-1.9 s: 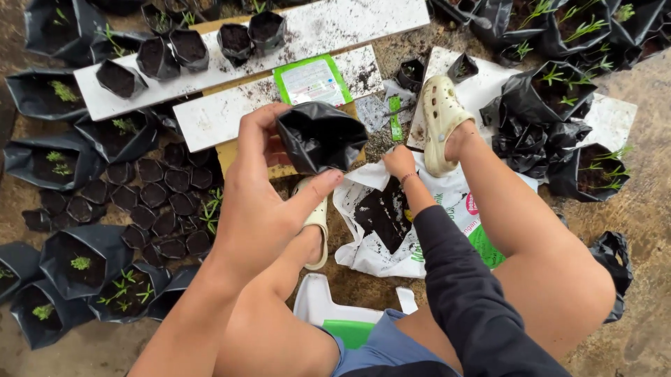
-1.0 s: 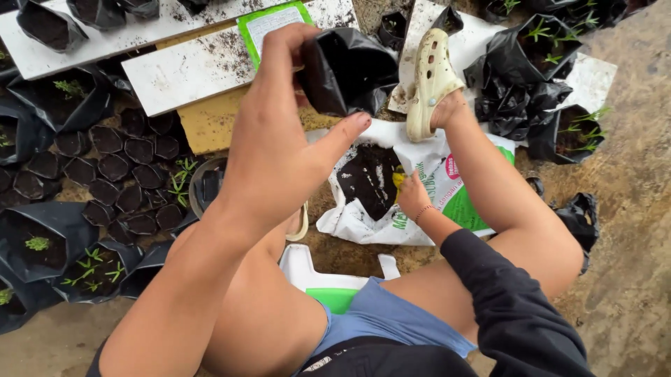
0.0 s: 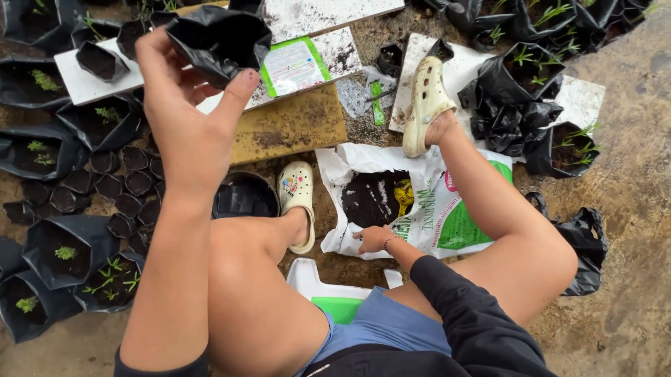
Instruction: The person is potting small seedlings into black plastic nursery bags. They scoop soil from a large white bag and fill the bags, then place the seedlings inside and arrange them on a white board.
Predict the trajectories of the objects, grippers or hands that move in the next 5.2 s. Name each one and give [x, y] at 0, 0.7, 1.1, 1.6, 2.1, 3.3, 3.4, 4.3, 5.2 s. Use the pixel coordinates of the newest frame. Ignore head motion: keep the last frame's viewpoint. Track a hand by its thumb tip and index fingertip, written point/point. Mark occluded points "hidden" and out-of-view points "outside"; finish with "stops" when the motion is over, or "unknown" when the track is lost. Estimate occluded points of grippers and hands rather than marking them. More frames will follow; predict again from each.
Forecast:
small black plastic nursery bag: [218, 44] [363, 69] [350, 37] [343, 31] [342, 40] [366, 82] [359, 78] [344, 74] [350, 83]
metal spoon: hidden hidden hidden hidden outside [415, 75] [404, 65] [365, 81] [376, 85]
left hand: [254, 74]/[193, 40] [369, 96]/[342, 48] [359, 59]/[333, 26] [353, 44]/[326, 21] [352, 54]/[324, 27] [382, 108]/[355, 63] [373, 108]/[347, 66] [350, 110]/[335, 64] [344, 111]/[345, 72]
right hand: [356, 252]/[352, 236] [430, 103]/[434, 83] [445, 72]/[450, 57] [452, 38]/[453, 31] outside [423, 61]/[411, 51] [406, 69]/[402, 48] [372, 91]/[365, 76] [386, 97]/[390, 88]

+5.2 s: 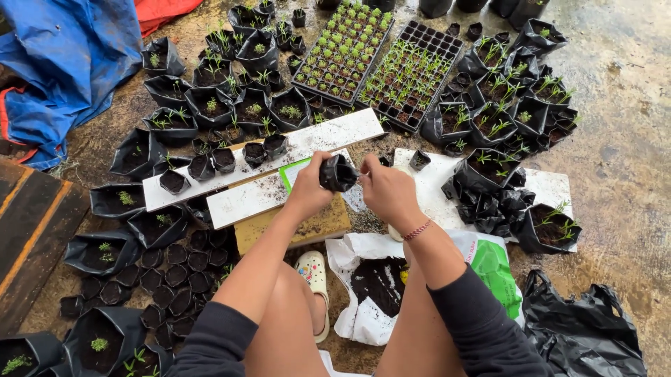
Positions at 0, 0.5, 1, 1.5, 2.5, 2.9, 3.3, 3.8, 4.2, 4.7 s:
small black plastic nursery bag: [338, 173] [346, 173] [359, 203] [357, 221] [362, 206] [360, 204] [369, 202] [385, 224] [393, 250] [402, 231]
metal spoon: [355, 173] [364, 173] [383, 196] [415, 222] [393, 269] [389, 278] [393, 273] [409, 261] [438, 242] [423, 218]
left hand: [335, 192]/[333, 166] [350, 198]/[341, 170] [371, 229]/[353, 191] [375, 248]/[359, 212] [363, 228]/[370, 189] [361, 226]/[368, 188] [369, 225]/[377, 186] [386, 249]/[390, 206] [402, 270]/[394, 231] [411, 255]/[404, 221]
right hand: [363, 180]/[365, 174] [369, 178]/[370, 173] [384, 197]/[388, 194] [426, 225]/[430, 225] [394, 263]/[393, 266] [395, 280]/[394, 282] [401, 282]/[405, 289] [433, 251]/[424, 260] [462, 229]/[457, 244] [436, 217]/[436, 217]

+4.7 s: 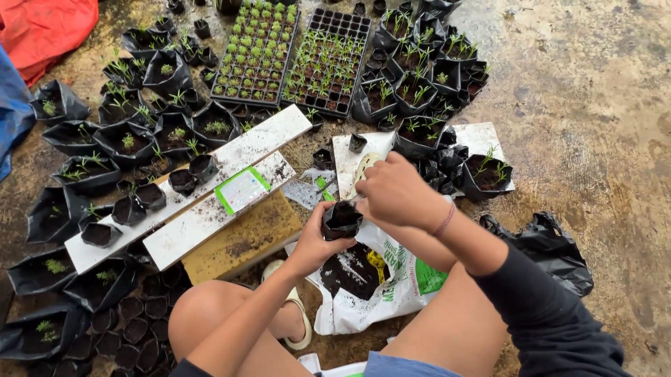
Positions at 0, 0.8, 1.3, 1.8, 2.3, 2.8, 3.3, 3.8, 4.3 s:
small black plastic nursery bag: [341, 221] [311, 189] [307, 184] [306, 191] [304, 189] [329, 203] [329, 204] [339, 200] [345, 191]
metal spoon: [355, 202] [381, 182] [353, 257] [352, 264] [359, 260] [369, 239] [379, 193] [357, 178] [366, 168]
left hand: [354, 242]/[341, 210] [331, 222]/[315, 179] [309, 208]/[305, 170] [308, 209]/[303, 174] [307, 208]/[302, 173] [333, 227]/[328, 190] [336, 230]/[329, 195] [341, 224]/[336, 192] [350, 214]/[346, 183]
right hand: [367, 198]/[369, 198] [402, 185]/[395, 183] [358, 256]/[355, 257] [363, 268]/[365, 270] [367, 261]/[375, 267] [384, 228]/[380, 235] [402, 167]/[393, 188] [373, 160]/[373, 169] [385, 156]/[387, 164]

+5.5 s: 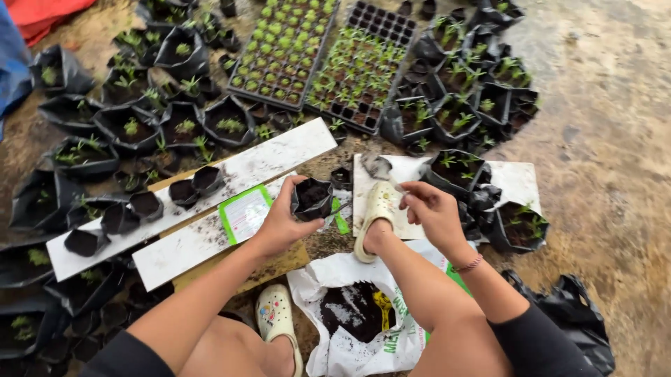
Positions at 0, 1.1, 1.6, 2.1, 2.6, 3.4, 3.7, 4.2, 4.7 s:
small black plastic nursery bag: [311, 199] [228, 235] [224, 239] [239, 234] [262, 239] [297, 245] [289, 246] [268, 231] [295, 218]
metal spoon: [391, 178] [353, 169] [342, 173] [346, 171] [344, 180] [344, 186] [338, 186] [356, 187] [379, 201]
left hand: [326, 228]/[311, 189] [246, 252]/[226, 219] [240, 258]/[222, 226] [255, 256]/[237, 222] [279, 266]/[260, 227] [317, 274]/[291, 229] [307, 277]/[282, 232] [291, 260]/[263, 219] [314, 248]/[289, 208]
right hand: [410, 200]/[402, 189] [358, 191]/[354, 185] [347, 200]/[346, 187] [355, 199]/[351, 190] [355, 211]/[351, 200] [353, 216]/[349, 204] [348, 214]/[344, 203] [367, 217]/[365, 206] [392, 225]/[388, 215]

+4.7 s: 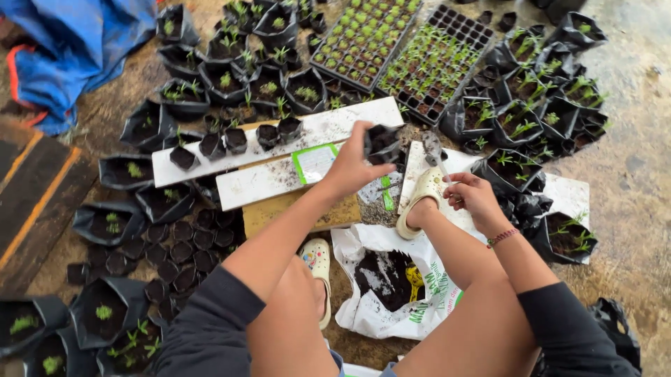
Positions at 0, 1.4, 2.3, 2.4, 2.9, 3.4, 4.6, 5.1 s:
small black plastic nursery bag: [383, 145] [362, 149] [338, 252] [344, 245] [392, 209] [363, 174] [333, 193] [351, 201]
metal spoon: [440, 165] [406, 289] [409, 288] [409, 287] [411, 287] [391, 284] [395, 264] [406, 199]
left hand: [394, 172]/[378, 137] [373, 173]/[360, 133] [352, 275]/[338, 230] [359, 271]/[342, 226] [402, 238]/[394, 191] [377, 197]/[363, 160] [348, 224]/[331, 182] [359, 230]/[349, 189]
right hand: [450, 188]/[445, 180] [416, 276]/[418, 285] [418, 295]/[418, 301] [419, 300]/[420, 310] [411, 298]/[415, 305] [394, 298]/[391, 303] [411, 281]/[408, 280] [441, 215]/[428, 215]

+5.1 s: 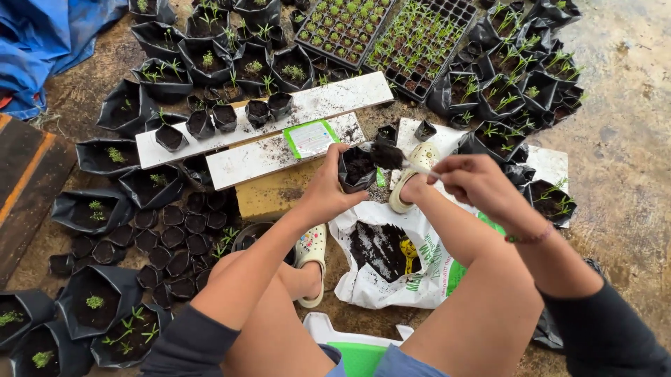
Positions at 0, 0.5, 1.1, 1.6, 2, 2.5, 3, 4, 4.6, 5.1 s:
small black plastic nursery bag: [356, 169] [350, 164] [319, 144] [328, 144] [334, 135] [370, 127] [375, 132] [365, 132] [380, 150] [382, 152]
metal spoon: [409, 165] [375, 153] [339, 131] [351, 134] [415, 139] [402, 244] [395, 257] [390, 258] [420, 238] [447, 188]
left hand: [366, 197]/[353, 157] [357, 186]/[343, 152] [334, 167]/[313, 133] [343, 168]/[324, 133] [355, 162]/[333, 125] [382, 152]/[368, 113] [387, 165]/[372, 124] [380, 161]/[364, 120] [389, 181]/[385, 138] [390, 183]/[385, 141]
right hand: [444, 179]/[431, 180] [400, 150]/[401, 159] [377, 133]/[361, 129] [391, 134]/[371, 130] [439, 158]/[432, 152] [417, 252]/[414, 255] [398, 268]/[391, 276] [401, 259]/[395, 267] [445, 236]/[434, 238] [486, 189]/[467, 187]

